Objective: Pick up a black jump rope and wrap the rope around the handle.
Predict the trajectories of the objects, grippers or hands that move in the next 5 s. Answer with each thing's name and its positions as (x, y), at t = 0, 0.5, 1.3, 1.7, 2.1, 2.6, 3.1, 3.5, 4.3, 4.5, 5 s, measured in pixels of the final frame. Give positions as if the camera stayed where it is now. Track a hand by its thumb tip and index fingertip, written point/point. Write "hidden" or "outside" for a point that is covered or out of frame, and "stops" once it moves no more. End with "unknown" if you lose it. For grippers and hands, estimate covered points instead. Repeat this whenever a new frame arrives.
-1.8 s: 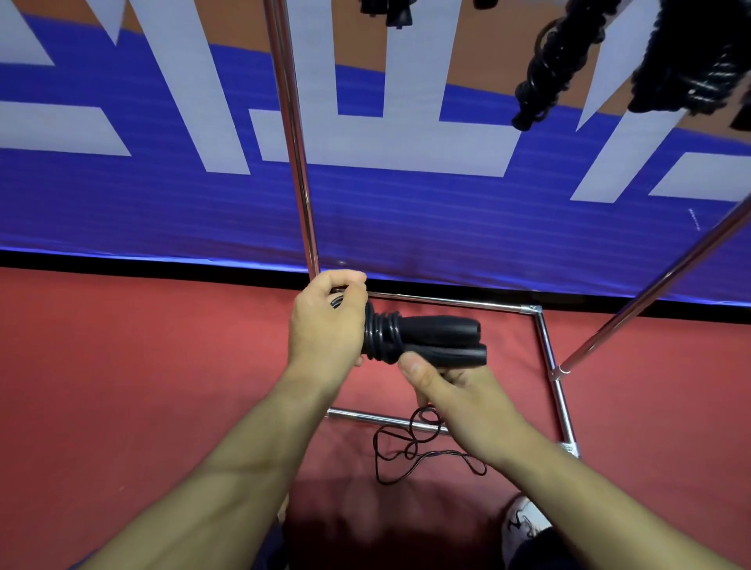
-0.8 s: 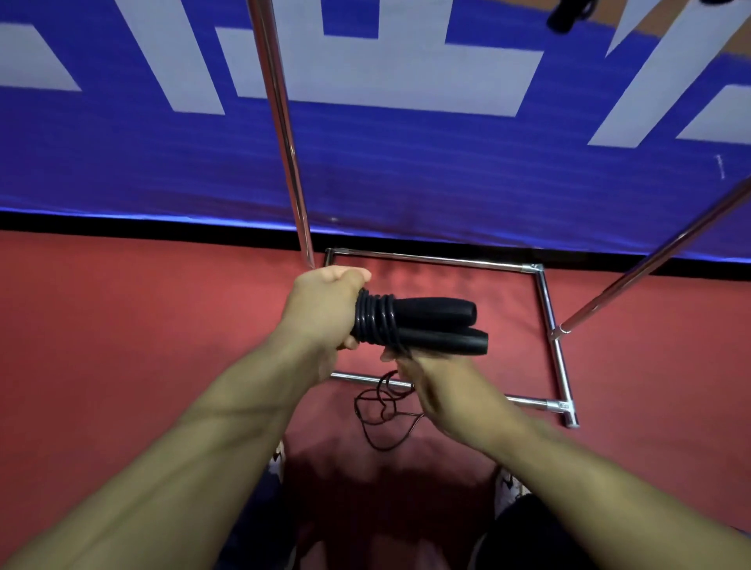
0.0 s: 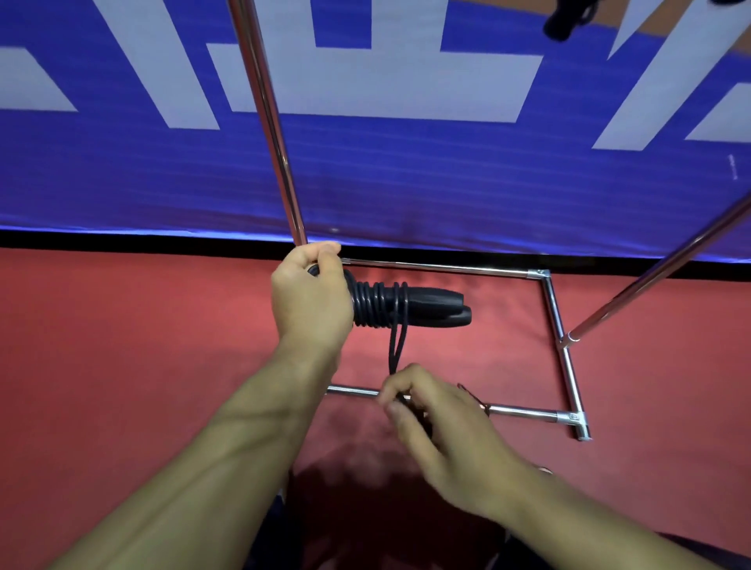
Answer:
black jump rope: (391, 304) (372, 294) (395, 347) (397, 318) (383, 312) (393, 309) (414, 320) (418, 333) (402, 374) (400, 369) (380, 321)
left hand: (327, 245)/(344, 244) (307, 246)/(322, 240) (343, 266)/(358, 267) (338, 268)/(352, 265) (326, 260)/(339, 259) (336, 279)/(347, 273) (351, 264)/(370, 266) (357, 276)/(376, 276) (380, 295)/(391, 306) (373, 289)/(384, 297) (318, 261)/(337, 262)
right hand: (387, 406)/(381, 405) (411, 370)/(399, 372) (436, 372)/(432, 359) (420, 355)/(436, 361) (422, 341)/(400, 352) (442, 321)/(427, 334) (453, 306)/(468, 357) (418, 352)/(395, 394) (450, 321)/(474, 330) (472, 347)/(473, 342) (414, 362)/(411, 356)

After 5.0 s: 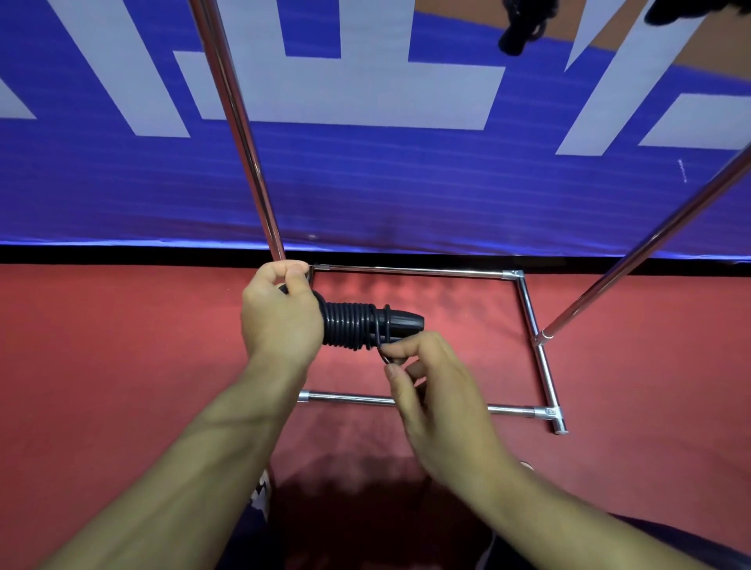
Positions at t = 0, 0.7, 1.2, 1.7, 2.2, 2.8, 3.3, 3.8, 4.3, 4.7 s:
black jump rope: (354, 326) (360, 318) (364, 319) (381, 328) (343, 302) (300, 286) (281, 272) (305, 289) (352, 355) (349, 323)
left hand: (291, 267)/(310, 268) (296, 273)/(313, 268) (304, 283)/(319, 277) (306, 273)/(323, 270) (271, 263)/(288, 257) (228, 270)/(236, 250) (214, 275)/(216, 249) (238, 267)/(250, 249) (308, 272)/(324, 278) (272, 260)/(290, 255)
right hand: (389, 364)/(385, 358) (392, 349)/(380, 367) (378, 339)/(384, 350) (397, 311)/(402, 364) (394, 387)/(369, 380) (348, 421)/(344, 432) (435, 373)/(384, 352) (388, 373)/(392, 382) (434, 325)/(432, 324) (401, 361)/(410, 361)

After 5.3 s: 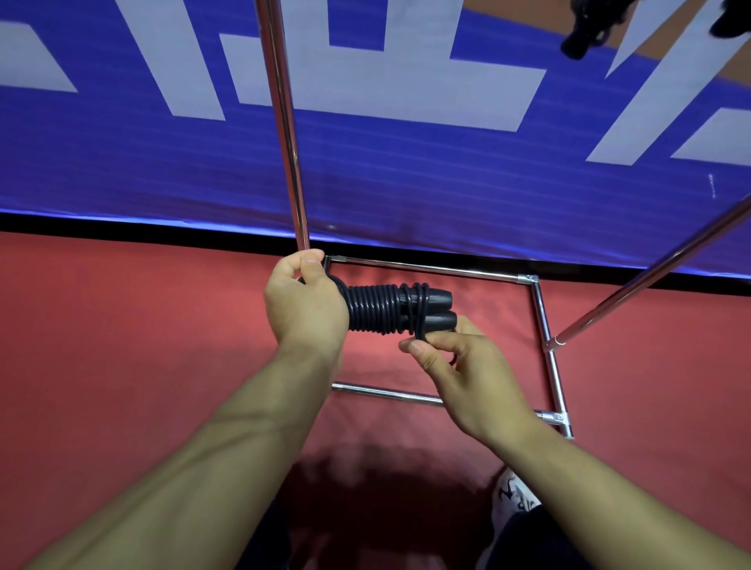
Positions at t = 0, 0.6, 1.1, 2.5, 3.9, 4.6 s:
black jump rope: (378, 308) (396, 318) (402, 320) (337, 273) (361, 302) (390, 317)
left hand: (304, 257)/(324, 251) (333, 295)/(345, 280) (331, 254)/(351, 252) (275, 259)/(280, 240) (285, 255)/(304, 246) (325, 299)/(335, 280)
right hand: (409, 342)/(399, 349) (442, 305)/(435, 340) (427, 325)/(409, 392) (424, 354)/(395, 363) (424, 327)/(386, 340) (433, 317)/(422, 351)

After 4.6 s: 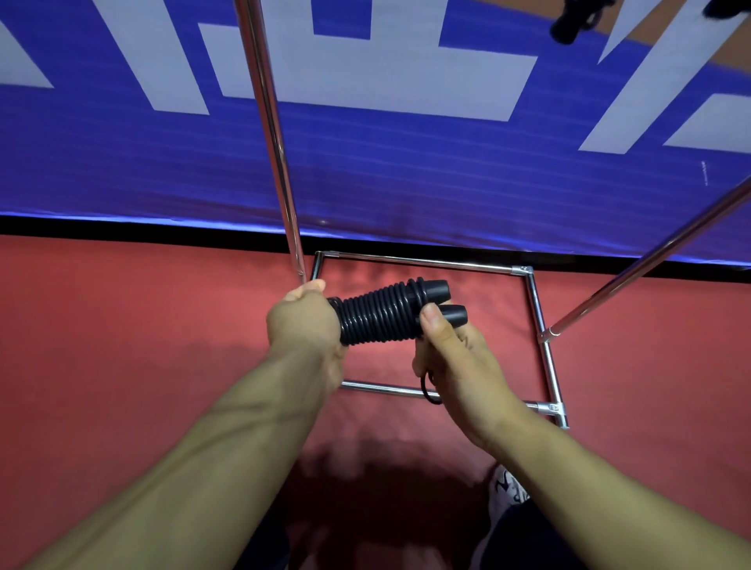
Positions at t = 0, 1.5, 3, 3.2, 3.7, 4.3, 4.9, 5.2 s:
black jump rope: (380, 315) (341, 281) (362, 315) (362, 306) (350, 298) (359, 298) (380, 314) (356, 292)
left hand: (315, 298)/(325, 277) (257, 249)/(271, 234) (276, 257)/(294, 249) (277, 259)/(296, 252) (270, 260)/(288, 250) (281, 273)/(295, 258) (299, 265)/(321, 266) (272, 248)/(294, 244)
right hand: (424, 315)/(414, 349) (413, 367)/(392, 363) (413, 352)/(412, 353) (400, 346)/(414, 356) (404, 332)/(388, 341) (395, 326)/(399, 342) (424, 297)/(427, 336) (390, 344)/(377, 357)

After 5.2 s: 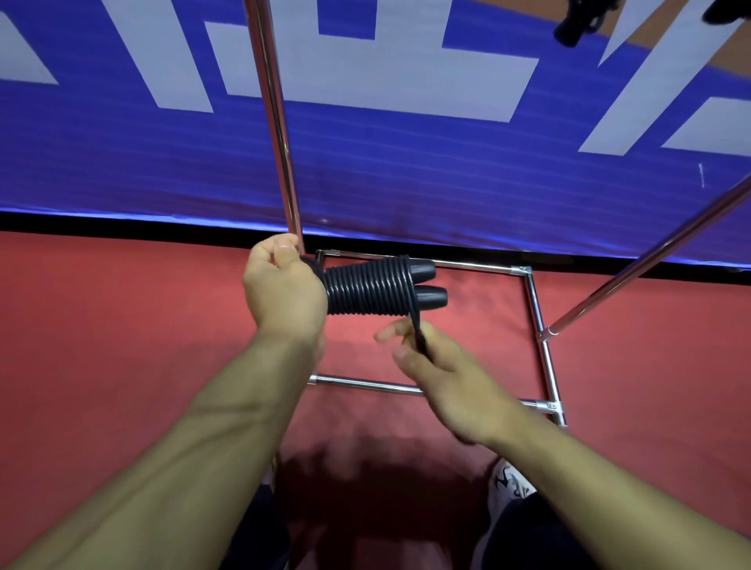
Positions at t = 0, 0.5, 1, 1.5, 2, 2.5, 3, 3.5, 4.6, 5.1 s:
black jump rope: (361, 288) (314, 267) (348, 283) (333, 283) (400, 406) (418, 426) (429, 405) (439, 418) (439, 409) (428, 403)
left hand: (279, 245)/(301, 241) (234, 258)/(244, 237) (271, 257)/(283, 241) (265, 273)/(267, 246) (389, 300)/(402, 317) (420, 312)/(420, 328) (412, 291)/(417, 305) (427, 300)/(432, 313) (409, 285)/(409, 304) (404, 274)/(404, 304)
right hand: (395, 339)/(382, 352) (412, 345)/(385, 344) (414, 365)/(385, 376) (389, 385)/(369, 365) (425, 359)/(417, 358) (429, 348)/(406, 336) (436, 302)/(417, 296) (456, 284)/(435, 294) (413, 316)/(409, 331) (414, 334)/(414, 312)

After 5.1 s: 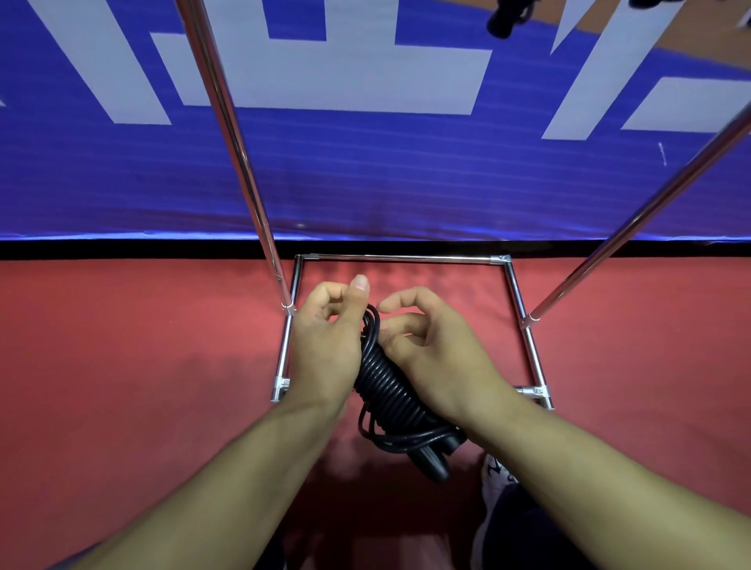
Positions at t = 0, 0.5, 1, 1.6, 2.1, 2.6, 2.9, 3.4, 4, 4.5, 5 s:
black jump rope: (397, 402) (389, 408) (383, 396) (387, 365) (386, 367) (375, 359) (387, 351) (427, 401) hidden hidden hidden
left hand: (365, 275)/(367, 305) (292, 273)/(363, 310) (329, 259)/(386, 290) (391, 288)/(413, 285) (398, 291)/(419, 279) (386, 282)/(401, 313) (384, 289)/(404, 285) (418, 267)/(465, 216) unknown
right hand: (380, 335)/(376, 313) (337, 340)/(353, 326) (365, 316)/(353, 316) (400, 282)/(385, 282) (454, 243)/(456, 235) (480, 235)/(476, 229) (465, 229)/(464, 229) (657, 38)/outside unknown

